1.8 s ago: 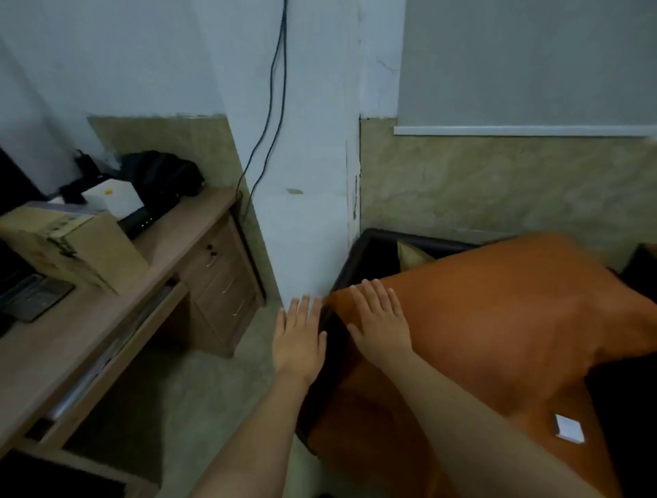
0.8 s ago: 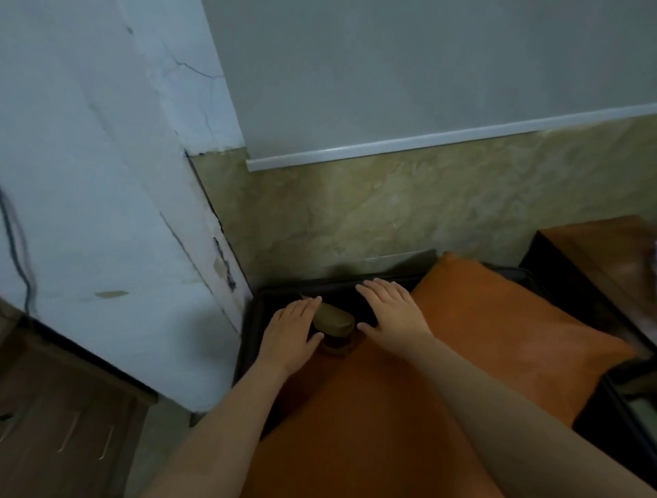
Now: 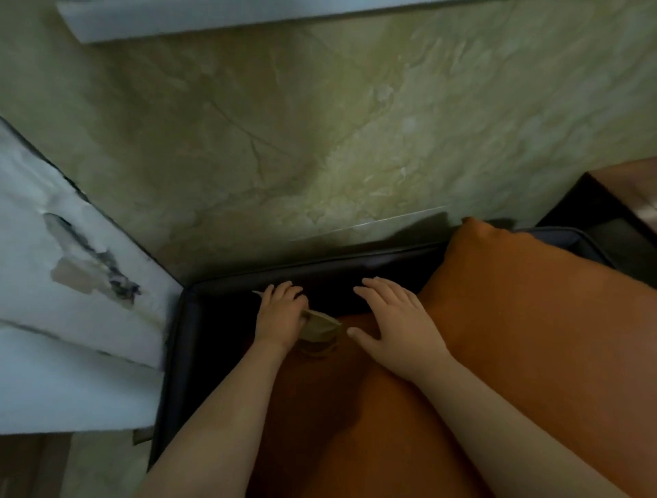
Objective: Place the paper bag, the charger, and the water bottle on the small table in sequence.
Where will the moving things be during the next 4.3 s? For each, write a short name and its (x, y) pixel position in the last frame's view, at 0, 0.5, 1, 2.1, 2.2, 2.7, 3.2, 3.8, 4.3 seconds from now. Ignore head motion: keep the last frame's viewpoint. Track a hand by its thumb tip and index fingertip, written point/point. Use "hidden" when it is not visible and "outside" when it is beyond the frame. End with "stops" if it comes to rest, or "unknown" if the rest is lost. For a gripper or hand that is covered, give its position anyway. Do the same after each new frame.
brown paper pouch: (314, 328) (269, 343) (325, 363) hidden hidden outside outside outside outside
left hand: (307, 312)/(308, 302) (275, 306)/(269, 314) (362, 210)/(307, 226) unknown
right hand: (344, 322)/(351, 276) (346, 315)/(349, 271) (559, 367)/(584, 247) unknown

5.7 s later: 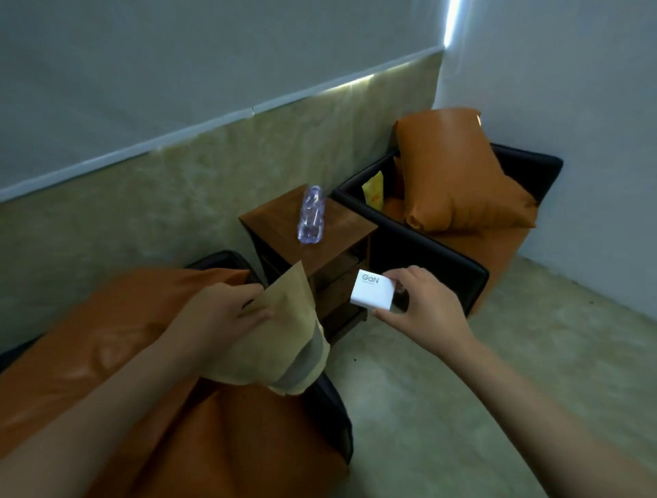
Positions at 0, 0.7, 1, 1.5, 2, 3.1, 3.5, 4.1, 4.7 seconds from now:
brown paper pouch: (277, 339) (347, 243) (332, 196) (288, 163) (256, 161) (253, 171) (257, 167) stops
white charger: (373, 291) (408, 217) (375, 180) (321, 157) (294, 165) (287, 178) (283, 184) (281, 196) (281, 196)
left hand: (275, 311)/(252, 318) (346, 216)/(335, 218) (331, 170)/(315, 177) (280, 150)/(275, 146) (247, 146)/(243, 148) (239, 154)/(240, 155) (248, 159)/(242, 151) (254, 176)/(237, 166) (271, 194)/(254, 187)
right hand: (374, 312)/(383, 276) (411, 234)/(415, 206) (376, 191)/(380, 170) (325, 162)/(324, 149) (296, 169)/(297, 159) (285, 179)/(293, 173) (280, 184)/(290, 181) (278, 199)/(289, 192) (278, 195)/(288, 188)

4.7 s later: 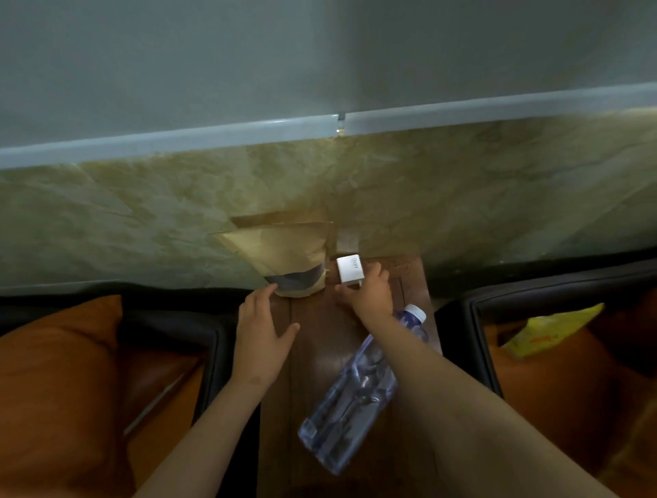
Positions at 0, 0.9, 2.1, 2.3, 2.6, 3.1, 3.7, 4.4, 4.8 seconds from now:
white charger: (350, 269) (350, 269) (350, 269) (350, 269) (350, 269) (350, 269) (348, 272) (401, 270) (405, 261)
clear plastic water bottle: (357, 395) (380, 385) (324, 351) (305, 351) (283, 342) (284, 341) (283, 308) stops
left hand: (296, 322)/(274, 285) (403, 421)/(362, 337) (339, 378)/(309, 307) (305, 381)/(283, 318) (285, 372)/(256, 321) (316, 361)/(258, 319) (310, 333)/(262, 292) stops
right hand: (335, 288)/(367, 272) (385, 374)/(425, 350) (329, 362)/(346, 314) (322, 376)/(327, 325) (295, 367)/(304, 317) (318, 356)/(313, 315) (333, 291)/(345, 257) (390, 279)/(406, 267) (393, 271)/(410, 254)

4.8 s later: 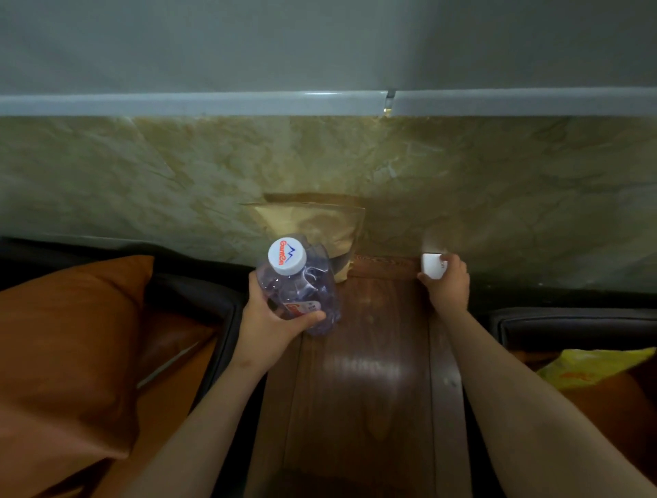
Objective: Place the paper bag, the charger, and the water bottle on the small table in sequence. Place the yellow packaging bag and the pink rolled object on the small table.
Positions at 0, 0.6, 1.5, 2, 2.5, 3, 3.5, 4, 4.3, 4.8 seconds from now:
clear plastic water bottle: (301, 287) (360, 284) (395, 240) (394, 248) (391, 260) (397, 242) (396, 252) stops
left hand: (323, 319)/(282, 266) (384, 315)/(344, 254) (426, 263)/(381, 206) (387, 256)/(366, 230) (402, 261)/(361, 180) (395, 240)/(410, 173) (400, 261)/(420, 167) (509, 419)/(582, 343) (610, 486)/outside outside
right hand: (419, 274)/(440, 259) (402, 314)/(407, 290) (406, 261)/(423, 235) (422, 273)/(448, 240) (409, 327)/(442, 292) (391, 283)/(423, 231) (411, 301)/(452, 253) (516, 435)/(604, 394) outside outside

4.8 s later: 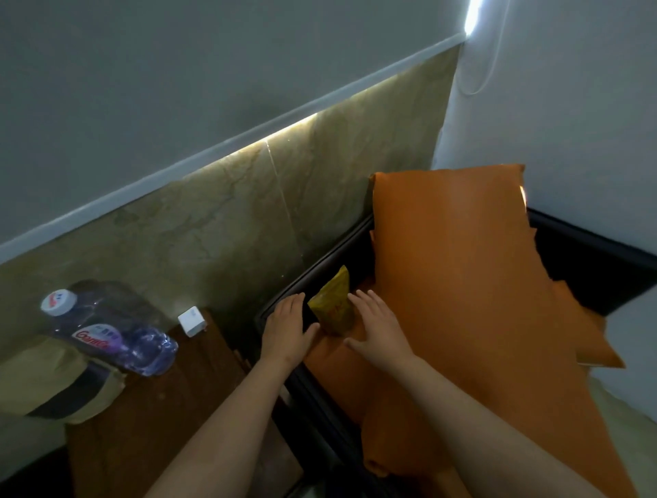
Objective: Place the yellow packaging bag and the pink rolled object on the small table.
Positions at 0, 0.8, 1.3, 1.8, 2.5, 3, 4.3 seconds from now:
yellow packaging bag: (332, 302) (336, 298) (323, 304) (444, 278) outside (623, 293) (530, 273)
left hand: (319, 319)/(301, 288) (324, 306)/(318, 306) (320, 289)/(328, 292) (431, 255)/(433, 268) outside (610, 266)/(614, 282) (518, 255)/(509, 267)
right hand: (343, 336)/(350, 288) (329, 310)/(342, 279) (384, 305)/(396, 279) (508, 381)/(525, 338) outside outside (562, 277)/(556, 264)

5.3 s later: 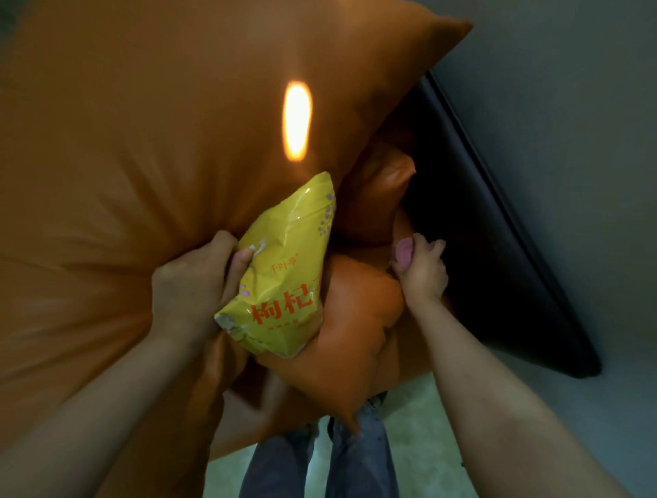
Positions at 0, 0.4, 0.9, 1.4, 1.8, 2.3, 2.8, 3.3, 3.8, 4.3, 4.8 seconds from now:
yellow packaging bag: (281, 273) (280, 276) (274, 314) outside hidden hidden hidden hidden hidden outside outside
pink rolled object: (404, 253) (407, 244) (396, 301) outside hidden hidden hidden hidden outside outside outside
left hand: (249, 246)/(230, 262) (247, 246)/(228, 260) (237, 273)/(217, 284) unknown
right hand: (394, 263)/(417, 239) (394, 260)/(424, 228) (365, 351)/(415, 287) unknown

